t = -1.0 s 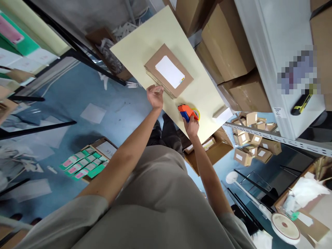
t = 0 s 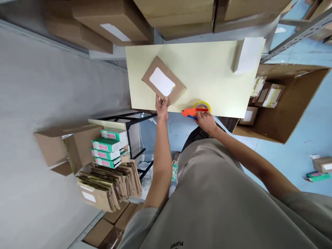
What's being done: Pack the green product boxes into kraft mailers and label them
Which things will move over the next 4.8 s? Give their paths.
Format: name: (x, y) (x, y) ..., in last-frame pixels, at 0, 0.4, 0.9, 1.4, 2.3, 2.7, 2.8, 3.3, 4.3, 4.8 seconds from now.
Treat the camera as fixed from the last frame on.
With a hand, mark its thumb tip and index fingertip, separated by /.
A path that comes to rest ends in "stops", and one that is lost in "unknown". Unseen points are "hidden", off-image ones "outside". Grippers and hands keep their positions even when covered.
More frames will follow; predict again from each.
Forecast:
kraft mailer box: (163, 81) (166, 82) (169, 86) (168, 84) (165, 83) (166, 83) (166, 84) (164, 84) (164, 84) (167, 86)
orange and blue tape dispenser: (197, 111) (217, 89) (192, 92) (186, 107) (192, 97) (214, 87) (214, 80) (204, 75) (210, 72) (210, 72)
left hand: (171, 94)/(164, 87) (171, 95)/(163, 87) (166, 88)/(157, 74) (184, 81)/(174, 68) (186, 97)/(187, 87) (188, 97)/(188, 88) (189, 99)/(188, 89) (186, 98)/(189, 89) (185, 101)/(182, 80) (163, 59)/(157, 58)
right hand: (195, 120)/(198, 115) (210, 95)/(216, 92) (189, 100)/(191, 94) (184, 116)/(185, 110) (191, 105)/(191, 101) (209, 95)/(211, 90) (208, 86)/(214, 82) (194, 81)/(200, 80) (189, 85)/(190, 83) (191, 88)/(185, 93)

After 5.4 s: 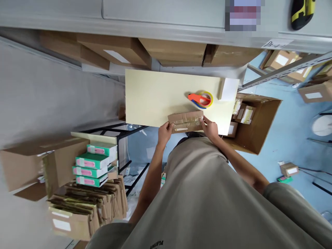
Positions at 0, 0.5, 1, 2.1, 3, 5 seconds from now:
kraft mailer box: (186, 122) (186, 122) (169, 113) stops
orange and blue tape dispenser: (201, 100) (201, 100) (201, 100) outside outside outside
left hand: (174, 124)/(173, 127) (179, 127)/(176, 120) (162, 129)/(155, 116) (183, 40)/(180, 17) (212, 117)/(208, 120) (227, 99)/(226, 83)
right hand: (200, 119)/(201, 116) (193, 123)/(194, 118) (190, 119)/(186, 108) (178, 8)/outside (221, 102)/(225, 90) (262, 52)/(258, 57)

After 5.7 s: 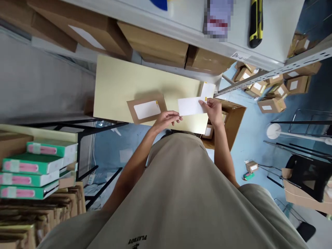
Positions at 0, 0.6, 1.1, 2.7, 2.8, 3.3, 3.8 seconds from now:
white adhesive label: (192, 106) (173, 128) (170, 142) (145, 109) (145, 109) (135, 105) (134, 113)
left hand: (180, 117)/(180, 118) (173, 135)/(172, 135) (165, 144)/(166, 145) (86, 84)/(85, 80) (116, 96)/(119, 95) (126, 109)/(128, 112) (122, 119)/(122, 121)
right hand: (199, 99)/(201, 104) (181, 120)/(183, 119) (176, 140)/(175, 142) (150, 108)/(155, 114) (149, 108)/(153, 113) (129, 116)/(134, 116) (143, 112)/(148, 116)

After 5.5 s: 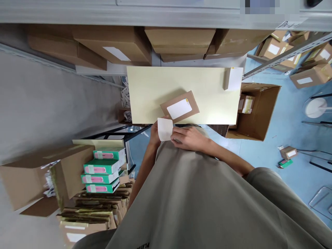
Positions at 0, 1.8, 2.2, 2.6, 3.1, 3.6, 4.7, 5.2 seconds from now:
kraft mailer box: (179, 107) (179, 107) (179, 107) (179, 107) (179, 107) (179, 107) (181, 109) (217, 126)
white adhesive label: (165, 129) (178, 109) (179, 109) (178, 109) (178, 108) (181, 108) (179, 107) hidden
right hand: (173, 138)/(174, 140) (189, 104)/(189, 106) (190, 104)/(189, 107) (189, 102)/(191, 103) (177, 116)/(182, 99) (169, 126)/(167, 108) (190, 117)/(195, 105) unknown

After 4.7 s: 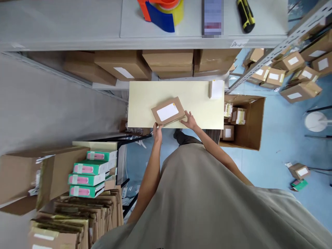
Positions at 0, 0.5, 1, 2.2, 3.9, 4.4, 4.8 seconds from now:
kraft mailer box: (168, 112) (200, 127) (218, 133) (246, 108) hidden hidden hidden
left hand: (162, 124)/(158, 119) (188, 125)/(186, 122) unknown

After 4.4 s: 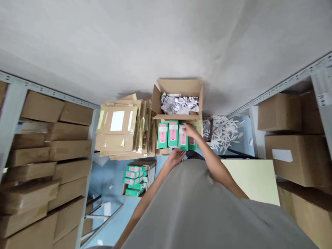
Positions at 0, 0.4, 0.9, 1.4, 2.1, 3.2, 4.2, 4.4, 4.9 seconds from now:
green product box: (186, 140) (187, 144) (215, 185) (249, 224) (276, 236) (276, 213) (284, 201) (284, 205) (273, 196)
left hand: (183, 151)/(179, 147) (186, 161)/(183, 157) (203, 194)/(202, 189) (234, 229)/(236, 221) outside (275, 231)/(270, 214) (269, 211)/(268, 196) (268, 207)/(265, 194) (263, 210)/(261, 196)

